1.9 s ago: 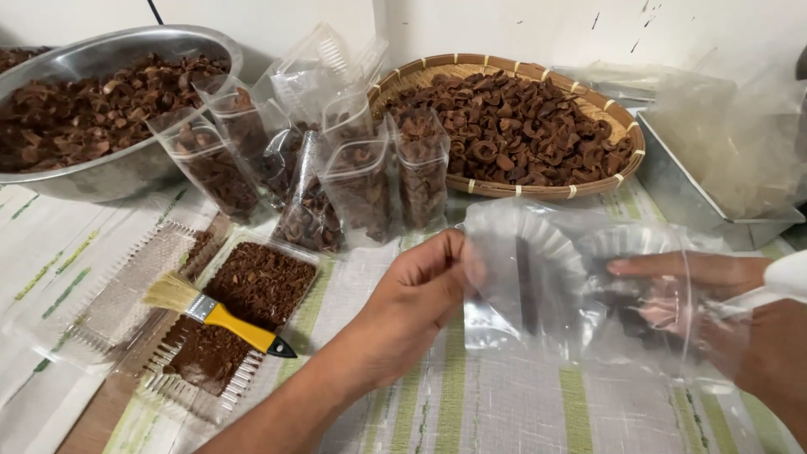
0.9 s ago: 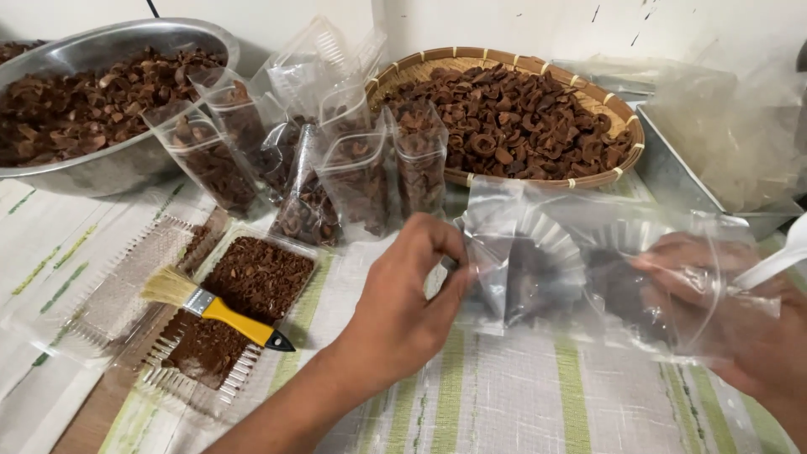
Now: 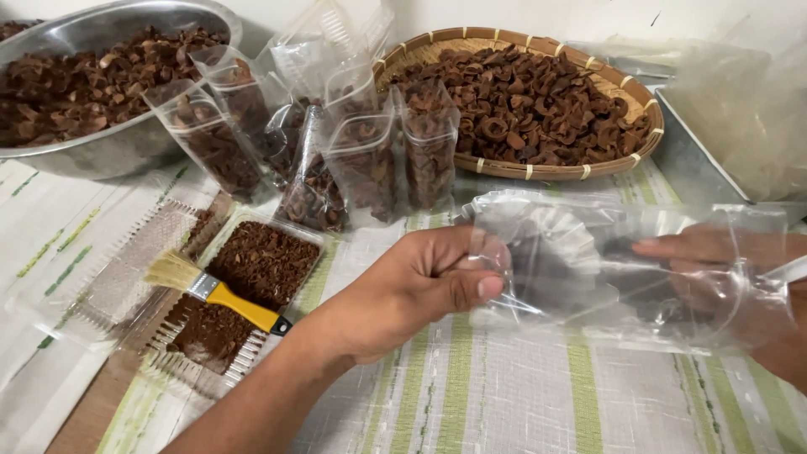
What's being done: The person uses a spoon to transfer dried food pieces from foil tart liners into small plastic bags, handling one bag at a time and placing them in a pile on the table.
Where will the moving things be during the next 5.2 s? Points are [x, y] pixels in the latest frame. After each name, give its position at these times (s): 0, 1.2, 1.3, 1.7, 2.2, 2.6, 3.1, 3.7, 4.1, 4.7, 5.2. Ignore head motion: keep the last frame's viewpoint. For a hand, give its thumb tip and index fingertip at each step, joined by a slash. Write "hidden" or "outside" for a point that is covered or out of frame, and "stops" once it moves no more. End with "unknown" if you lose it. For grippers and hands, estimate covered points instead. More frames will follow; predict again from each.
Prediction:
clear plastic zip bag: [618, 271] [467, 336] [469, 323] [428, 258] [427, 256] [419, 267] [425, 265] [427, 265] [422, 261] stops
white plastic spoon: [782, 274] [626, 336] [643, 323] [663, 289] [643, 289] [628, 275] [601, 279] [671, 226] [602, 260] [628, 238] [620, 246]
fluted foil tart liner: [532, 250] [532, 250] [532, 250] [532, 250] [548, 253] [549, 260] stops
fluted foil tart liner: [668, 267] [668, 267] [668, 267] [668, 267] [727, 265] [704, 269] stops
left hand: [503, 283]/[509, 281] [533, 426]/[508, 275] [531, 403]/[514, 263] [500, 315]/[471, 221] [496, 308]/[452, 206] [491, 320]/[447, 224] [501, 314]/[452, 226] [502, 315]/[459, 234] [500, 310]/[454, 224] [492, 309]/[447, 220] [489, 311]/[447, 222]
right hand: [669, 326]/[639, 254] [559, 348]/[528, 329] [559, 341]/[524, 319] [591, 288]/[559, 269] [606, 289]/[574, 300] [600, 309]/[578, 265] [644, 270]/[629, 257] [743, 224]/[696, 219] [644, 267]/[613, 254] [663, 236]/[633, 231] [656, 233]/[624, 234]

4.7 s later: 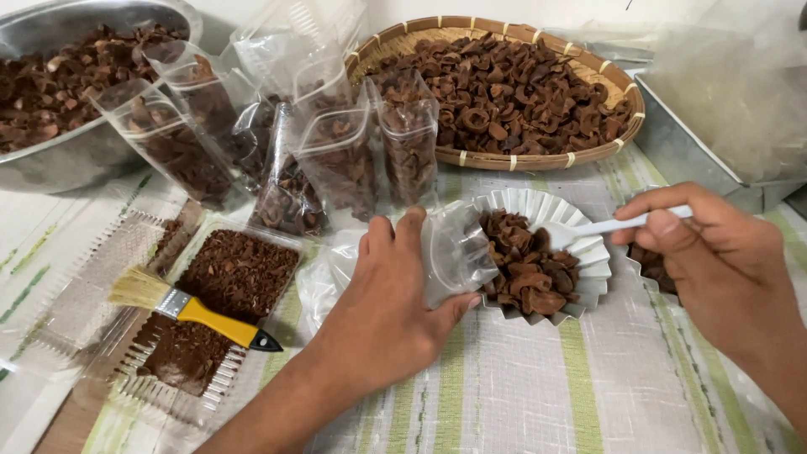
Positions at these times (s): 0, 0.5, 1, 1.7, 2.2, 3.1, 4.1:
clear plastic zip bag: [401, 262] [402, 262] [405, 266] [416, 273] [404, 267] stops
white plastic spoon: [612, 226] [604, 234] [587, 228] [562, 263] [583, 218] [605, 231] [605, 216]
left hand: [480, 305]/[429, 216] [476, 307]/[429, 219] [483, 315]/[431, 218] [501, 327]/[448, 229] [487, 308]/[431, 223] stops
right hand: [646, 222]/[616, 218] [639, 219]/[608, 221] [659, 209]/[626, 209] [636, 248]/[587, 252] [635, 218]/[603, 200] [646, 225]/[616, 219] [672, 201]/[640, 197]

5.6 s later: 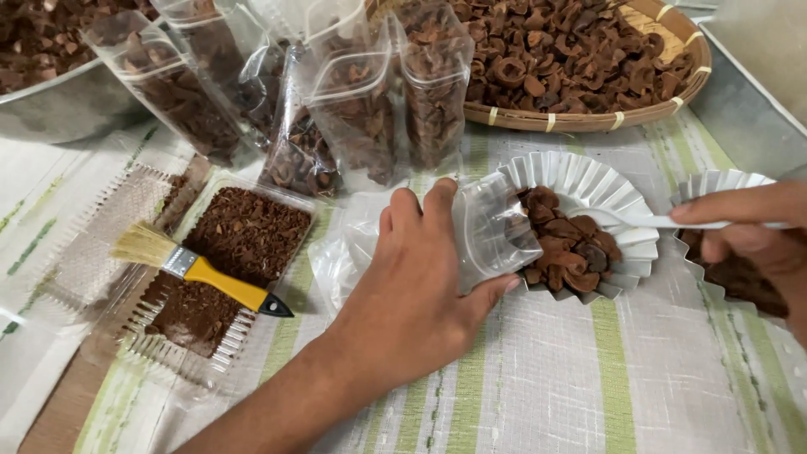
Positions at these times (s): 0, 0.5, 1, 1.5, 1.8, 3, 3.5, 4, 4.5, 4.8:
clear plastic zip bag: [426, 237] [425, 238] [424, 238] [425, 239] [424, 241] [435, 242] [442, 246] [435, 246] [422, 238] [420, 235]
white plastic spoon: [662, 222] [668, 205] [645, 209] [649, 208] [637, 209] [650, 199] [647, 211] [646, 219] [641, 209] [657, 197]
left hand: [515, 283]/[454, 188] [515, 286]/[455, 188] [513, 286]/[454, 190] [514, 288]/[457, 192] [514, 289]/[458, 193] [526, 292]/[457, 190] [527, 302]/[461, 195] [524, 307]/[468, 195] [512, 272]/[447, 187] [511, 271]/[445, 186]
right hand: [739, 214]/[683, 209] [722, 181]/[689, 187] [704, 191]/[666, 194] [711, 183]/[673, 190] [718, 180]/[677, 184] [747, 168]/[702, 175] [763, 171]/[708, 181] outside/[741, 241] [708, 220]/[661, 205] [715, 188]/[673, 184]

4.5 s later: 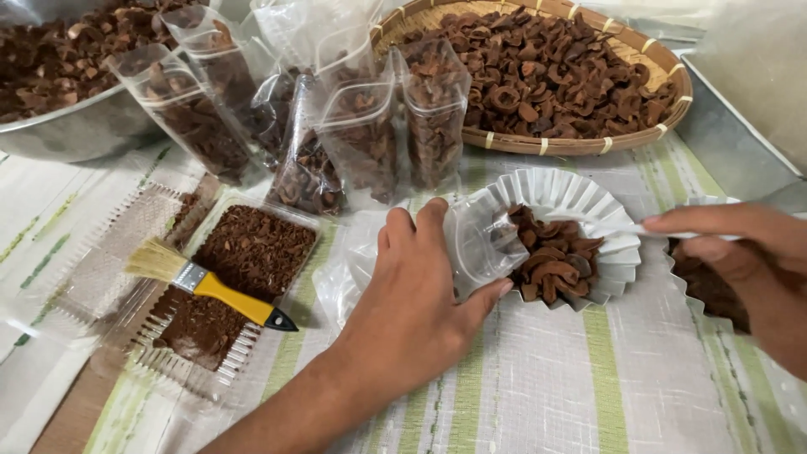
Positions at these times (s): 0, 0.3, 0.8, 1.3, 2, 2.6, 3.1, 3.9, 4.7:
clear plastic zip bag: [422, 255] [421, 252] [419, 257] [420, 254] [420, 255] [442, 264] [458, 278] [421, 259] [418, 258]
white plastic spoon: [630, 228] [646, 217] [630, 231] [620, 230] [619, 226] [630, 226] [603, 284] [607, 210] [619, 225]
left hand: [508, 288]/[446, 206] [507, 287]/[445, 206] [505, 289]/[445, 208] [505, 289]/[443, 208] [506, 290]/[443, 203] [530, 314]/[467, 207] [534, 340]/[488, 226] [509, 291]/[444, 211] [507, 287]/[441, 212]
right hand: [694, 240]/[650, 224] [699, 209]/[661, 204] [685, 224]/[649, 217] [685, 214]/[648, 211] [699, 206]/[656, 206] [714, 205]/[666, 202] [725, 284]/[662, 265] [661, 210]/[625, 198] [665, 216]/[621, 214]

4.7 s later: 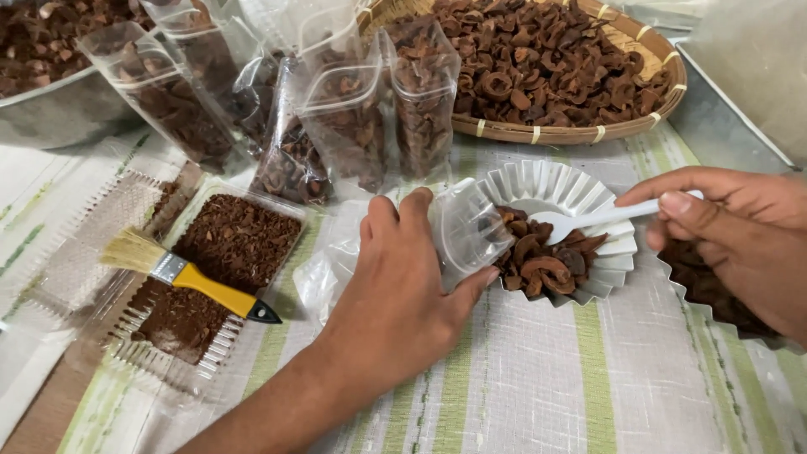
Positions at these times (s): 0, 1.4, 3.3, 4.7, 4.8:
white plastic spoon: [612, 214] [626, 201] [664, 179] [641, 202] [645, 201]
left hand: [497, 277]/[431, 200] [499, 286]/[435, 200] [500, 277]/[447, 199] [501, 280]/[443, 205] [502, 282]/[446, 207]
right hand: [658, 205]/[614, 203] [718, 187]/[671, 185] [722, 220]/[695, 183] [709, 189]/[682, 186] [715, 184]/[688, 185]

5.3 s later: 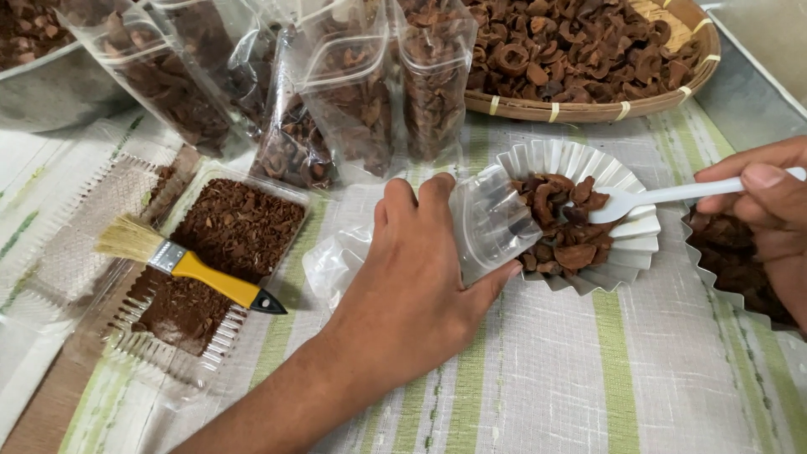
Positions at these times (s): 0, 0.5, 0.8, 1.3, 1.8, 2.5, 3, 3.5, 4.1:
white plastic spoon: [678, 193] [674, 194] [671, 195] [632, 195] [639, 190] [681, 172] [652, 217] [623, 222] [623, 216]
left hand: [517, 274]/[458, 196] [515, 275]/[462, 201] [514, 276]/[459, 198] [514, 274]/[451, 190] [517, 279]/[453, 192] [524, 289]/[458, 188] [512, 269]/[441, 181] stops

